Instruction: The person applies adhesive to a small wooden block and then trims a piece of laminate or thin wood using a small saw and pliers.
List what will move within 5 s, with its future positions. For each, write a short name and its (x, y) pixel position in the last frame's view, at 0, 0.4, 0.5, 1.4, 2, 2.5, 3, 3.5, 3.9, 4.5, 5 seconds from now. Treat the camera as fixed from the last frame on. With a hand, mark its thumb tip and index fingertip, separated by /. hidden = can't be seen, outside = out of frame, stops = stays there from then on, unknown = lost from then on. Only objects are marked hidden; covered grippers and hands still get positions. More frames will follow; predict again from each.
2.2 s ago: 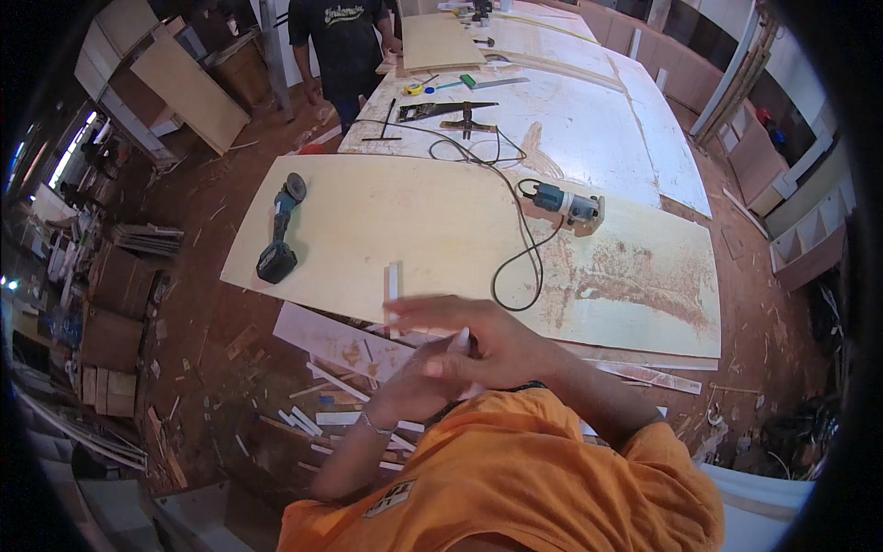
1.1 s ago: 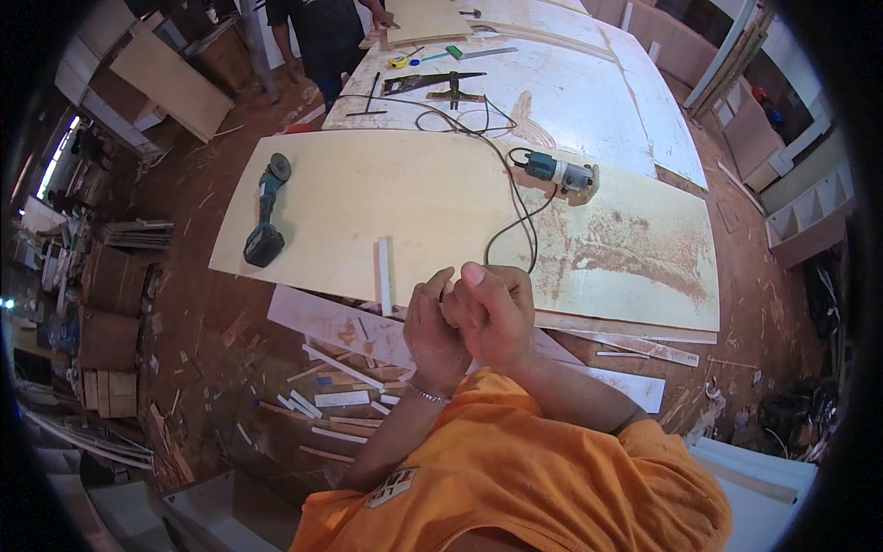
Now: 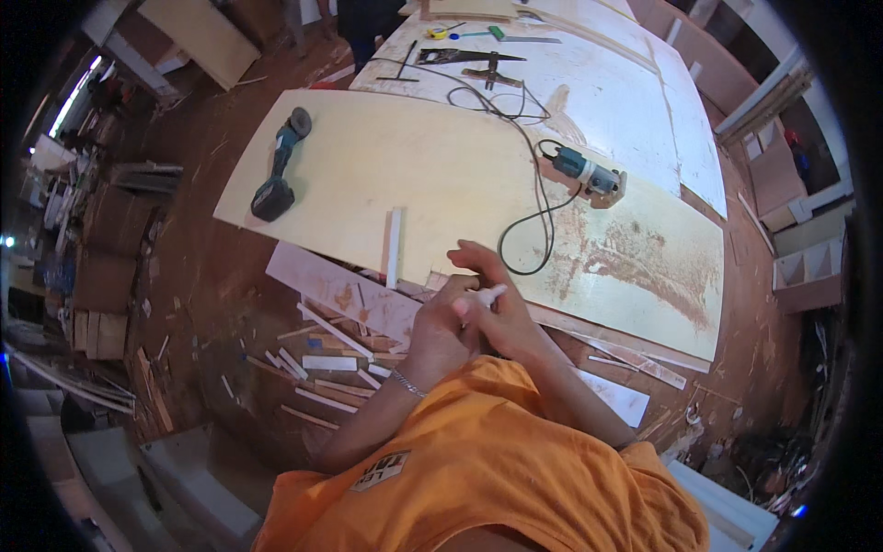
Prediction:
small white glue bottle: (480, 299) (459, 313) (458, 320) (432, 333) (364, 332) (205, 418) (151, 380) (93, 337) (87, 322) (79, 311) (70, 327)
white conical bottle cap: (497, 291) (467, 310) (468, 318) (458, 322) (371, 323) (199, 422) (149, 379) (91, 325) (85, 316) (79, 309) (70, 328)
left hand: (486, 314)/(478, 292) (464, 329)/(453, 304) (459, 339)/(453, 312) (429, 351)/(430, 323) (379, 329)/(367, 316) (205, 401)/(220, 398) (154, 368)/(156, 363) (111, 342)/(117, 343) (91, 326)/(94, 323) (77, 304)/(82, 305) (67, 322)/(71, 320)
right hand: (458, 299)/(465, 245) (424, 293)/(405, 295) (415, 309)/(397, 311) (423, 303)/(396, 314) (320, 333)/(320, 330) (231, 380)/(230, 365) (145, 383)/(146, 376) (92, 336)/(93, 334) (85, 319)/(86, 317) (78, 301)/(78, 296) (72, 302)/(72, 299)

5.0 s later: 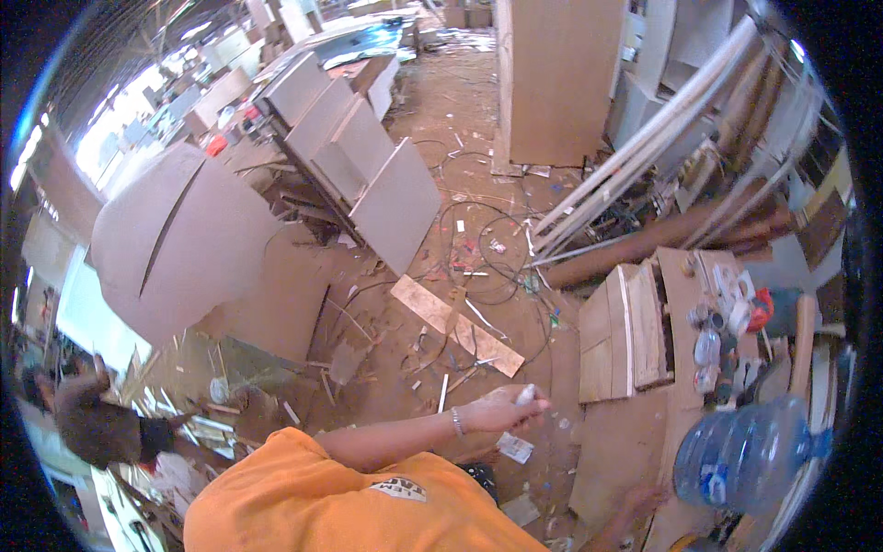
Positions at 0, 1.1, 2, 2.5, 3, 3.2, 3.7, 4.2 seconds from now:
small white glue bottle: (524, 397) (509, 344) (502, 296) (493, 300) (522, 329) (495, 438) outside (191, 539)
white conical bottle cap: (530, 391) (517, 343) hidden hidden (533, 333) (502, 442) outside (189, 538)
metal cutting pliers: hidden hidden hidden hidden (621, 462) (521, 493) (287, 540) (188, 514)
plywood cabinet door: (617, 455) (578, 376) (553, 371) (557, 369) (563, 373) (563, 373) (563, 373) hidden
left hand: (551, 406)/(544, 414) (523, 349)/(523, 336) (513, 303)/(516, 293) (508, 304)/(508, 297) (522, 332)/(522, 322) (494, 444)/(495, 435) outside (181, 530)/(181, 524)
right hand: (634, 422)/(651, 418) (509, 373)/(523, 377) (660, 434)/(661, 439) (675, 419)/(679, 421) (638, 452)/(647, 446) (532, 494)/(535, 491) (273, 544)/(272, 530) (196, 530)/(200, 529)

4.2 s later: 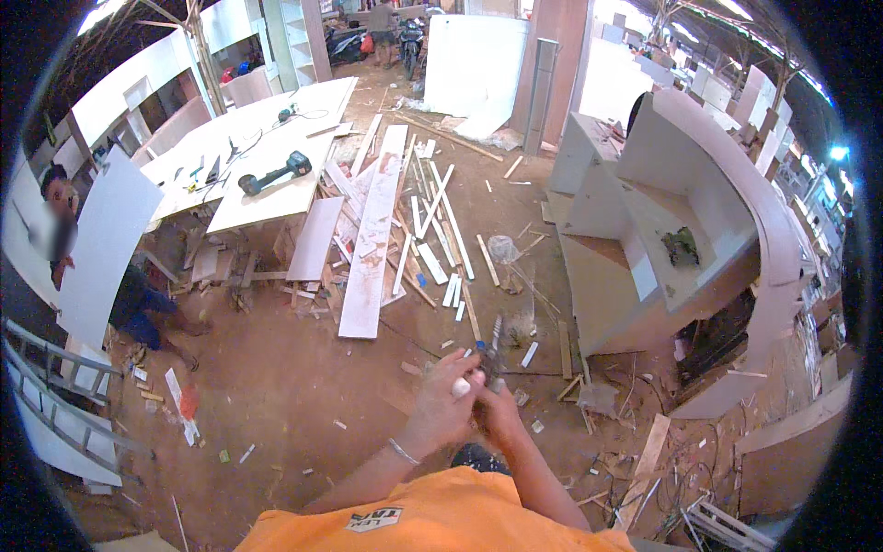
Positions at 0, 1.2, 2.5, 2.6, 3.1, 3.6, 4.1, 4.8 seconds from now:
small white glue bottle: (461, 388) (406, 131) (404, 102) (404, 95) (369, 90) (350, 95) (337, 103) (334, 124)
white conical bottle cap: (462, 384) (410, 149) (402, 125) (402, 122) (375, 109) (357, 111) (341, 123) (314, 139)
metal cutting pliers: (493, 362) (429, 118) (415, 89) (413, 89) (381, 87) (360, 90) (341, 99) (302, 131)
left hand: (480, 373)/(475, 357) (415, 124)/(411, 132) (411, 100)/(406, 102) (413, 92)/(411, 97) (374, 88)/(363, 90) (347, 93)/(348, 98) (332, 101)/(341, 104) (335, 121)/(334, 126)
right hand: (469, 382)/(464, 379) (443, 137)/(439, 116) (424, 98)/(416, 94) (422, 98)/(413, 94) (393, 97)/(383, 95) (370, 98)/(362, 96) (351, 103)/(341, 102) (309, 133)/(300, 130)

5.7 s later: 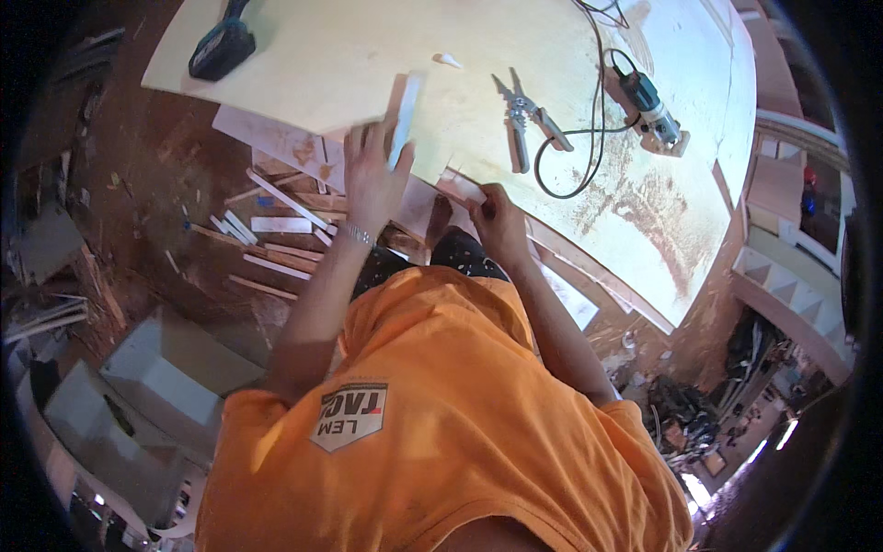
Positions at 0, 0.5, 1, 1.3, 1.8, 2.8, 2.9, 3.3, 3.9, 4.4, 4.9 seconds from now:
small white glue bottle: (472, 193) (473, 170) (461, 169) (461, 159) (458, 159) (456, 163) (455, 161) (453, 166) (461, 158) (452, 163) (453, 163)
short white-faced wooden strip: (404, 120) (402, 104) (365, 209) (383, 244) (391, 239) (422, 235) (420, 234) (412, 244) stops
left hand: (413, 148)/(396, 124) (402, 117)/(393, 95) (369, 209)/(365, 194) (391, 255)/(392, 252) (397, 237)/(395, 233) (425, 232)/(423, 228) (424, 232)/(422, 231) (415, 243)/(416, 245) stops
right hand: (472, 203)/(483, 195) (462, 173)/(477, 176) (455, 174)/(470, 175) (456, 167)/(471, 164) (457, 167)/(468, 158) (455, 171)/(465, 164) (453, 171)/(463, 163) (447, 172)/(457, 165) (451, 159)/(469, 157) (447, 167)/(461, 165) (443, 174)/(459, 173)

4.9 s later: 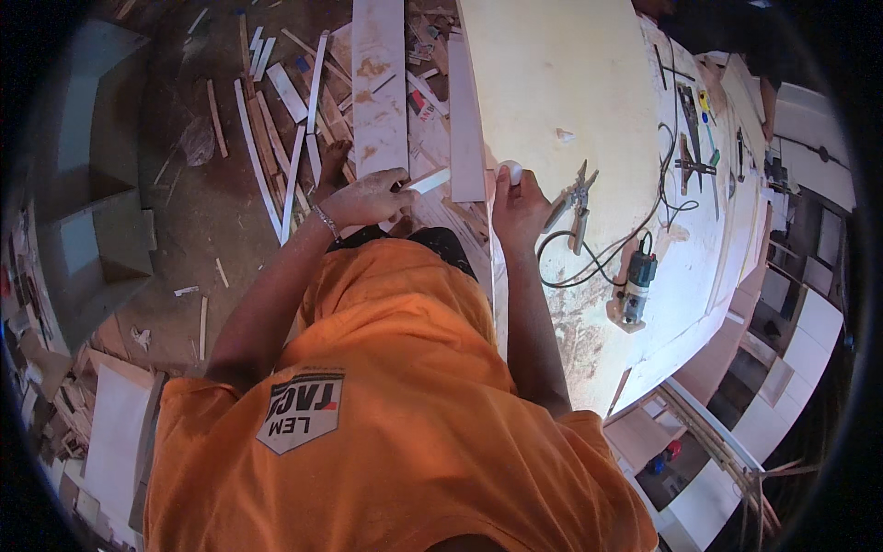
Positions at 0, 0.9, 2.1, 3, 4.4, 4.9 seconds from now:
small white glue bottle: (512, 172) (515, 174) (507, 176) (568, 213) (555, 163) (555, 163)
short white-faced wooden strip: (411, 190) (414, 204) (415, 197) (450, 186) (456, 181) (444, 179)
left hand: (415, 195)/(402, 198) (430, 198)/(420, 202) (441, 177)/(433, 192) (466, 182)/(445, 187) (501, 180)/(482, 179) (489, 176)/(484, 173)
right hand: (498, 171)/(504, 184) (509, 171)/(516, 178) (491, 178)/(498, 187) (557, 219)/(557, 216) (492, 178)/(488, 207) (508, 183)/(495, 200)

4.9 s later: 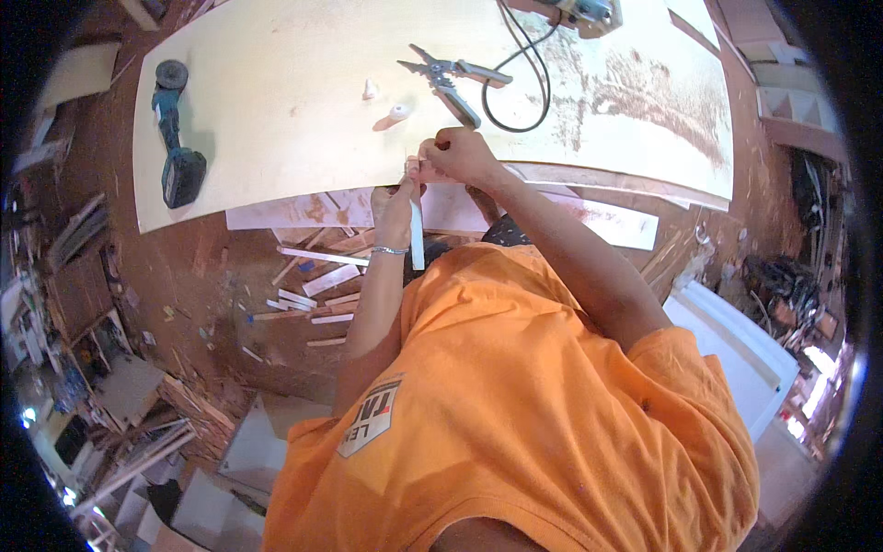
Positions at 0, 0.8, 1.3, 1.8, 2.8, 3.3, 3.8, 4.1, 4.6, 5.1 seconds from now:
small white glue bottle: (399, 113) (399, 113) (399, 113) (432, 140) (391, 169) (390, 164) (398, 155) (411, 159) (413, 143) (418, 141)
short white-faced wooden strip: (415, 214) (406, 214) (413, 215) (429, 206) (427, 199) (430, 198) (430, 193) (428, 193) (416, 205) (415, 204)
left hand: (416, 169)/(414, 167) (407, 184)/(412, 192) (412, 170)/(410, 171) (426, 178)/(419, 181) (427, 197)/(433, 204) (429, 195)/(434, 203) (429, 194)/(435, 201) (428, 195)/(432, 201) (419, 202)/(423, 215) (415, 199)/(417, 209)
right hand: (423, 154)/(442, 158) (507, 200)/(508, 210) (445, 145)/(449, 131) (437, 141)/(443, 128) (398, 163)/(409, 151) (396, 159)/(409, 146) (403, 144)/(414, 134) (417, 147)/(426, 143) (413, 136)/(422, 128) (417, 140)/(424, 132)

